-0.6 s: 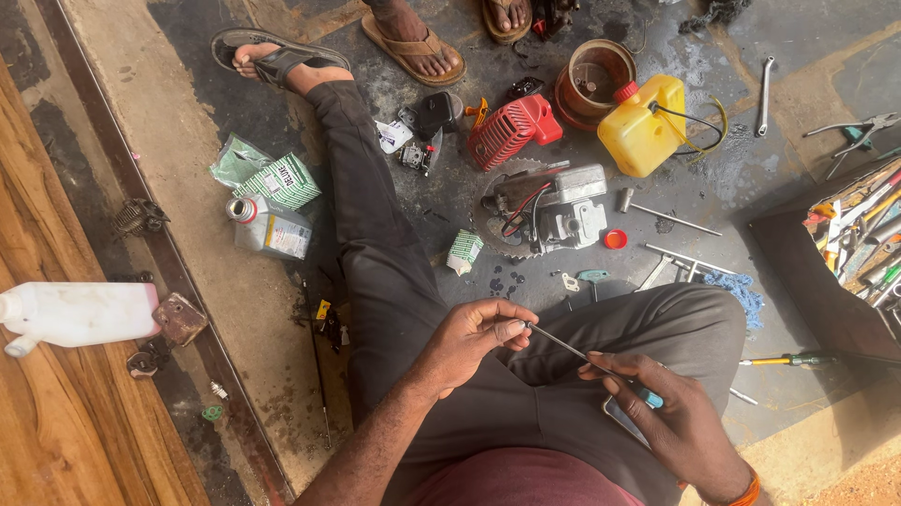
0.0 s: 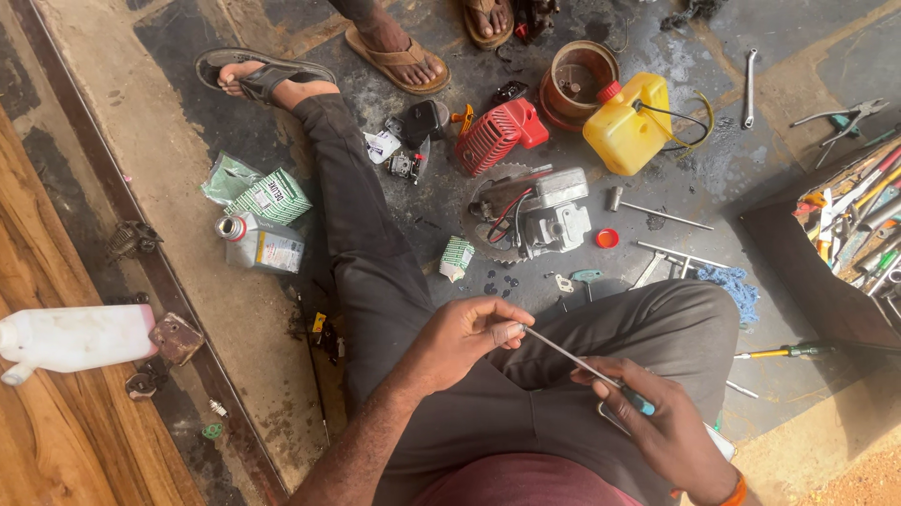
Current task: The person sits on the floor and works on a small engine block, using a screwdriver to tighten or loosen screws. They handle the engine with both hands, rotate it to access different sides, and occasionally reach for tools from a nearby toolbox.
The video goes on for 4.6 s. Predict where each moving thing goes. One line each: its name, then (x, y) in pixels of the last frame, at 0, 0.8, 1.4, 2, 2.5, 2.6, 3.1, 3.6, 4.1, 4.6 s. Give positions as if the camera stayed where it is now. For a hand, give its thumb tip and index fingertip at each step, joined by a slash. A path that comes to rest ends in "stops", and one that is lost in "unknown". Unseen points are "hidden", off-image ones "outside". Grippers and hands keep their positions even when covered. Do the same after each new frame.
silver engine block: (536, 212) (536, 212) (506, 227) (524, 252) (526, 282) (533, 282) (539, 286) (528, 280) (520, 275) (522, 271)
teal-handled screwdriver: (595, 372) (644, 333) (627, 358) (603, 359) (594, 370) (595, 369) (605, 379) (617, 384) (586, 351) (596, 354)
left hand: (519, 329)/(528, 325) (550, 145)/(496, 145) (547, 196)/(507, 213) (498, 235)/(467, 200) (515, 306)/(439, 241) (523, 316)/(440, 244) (534, 322)/(453, 245) (506, 303)/(447, 250) (502, 296)/(437, 250) (507, 299)/(439, 246)
right hand: (600, 389)/(582, 364) (645, 349)/(617, 330) (629, 373)/(601, 353) (604, 376)/(571, 357) (597, 384)/(568, 366) (597, 384)/(568, 366) (601, 395)/(593, 366) (641, 420)/(680, 340) (646, 372)/(621, 336) (624, 401)/(673, 340)

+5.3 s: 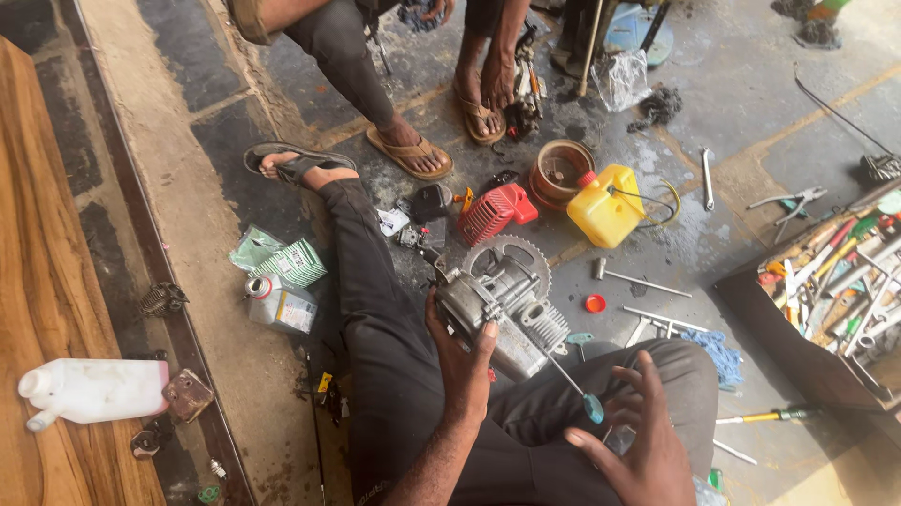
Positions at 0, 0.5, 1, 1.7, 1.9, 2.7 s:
silver engine block: (501, 306) (502, 304) (504, 309) (507, 273) stops
teal-handled screwdriver: (572, 381) (576, 381) (573, 385) (557, 334) stops
left hand: (492, 325)/(433, 291) (494, 327)/(434, 291) (492, 327)/(435, 291) (505, 277)/(452, 248) stops
right hand: (594, 422)/(631, 367) (604, 394)/(599, 373) (610, 400)/(619, 369) (578, 337)/(565, 333) (573, 350)/(593, 328) (563, 353)/(573, 328)

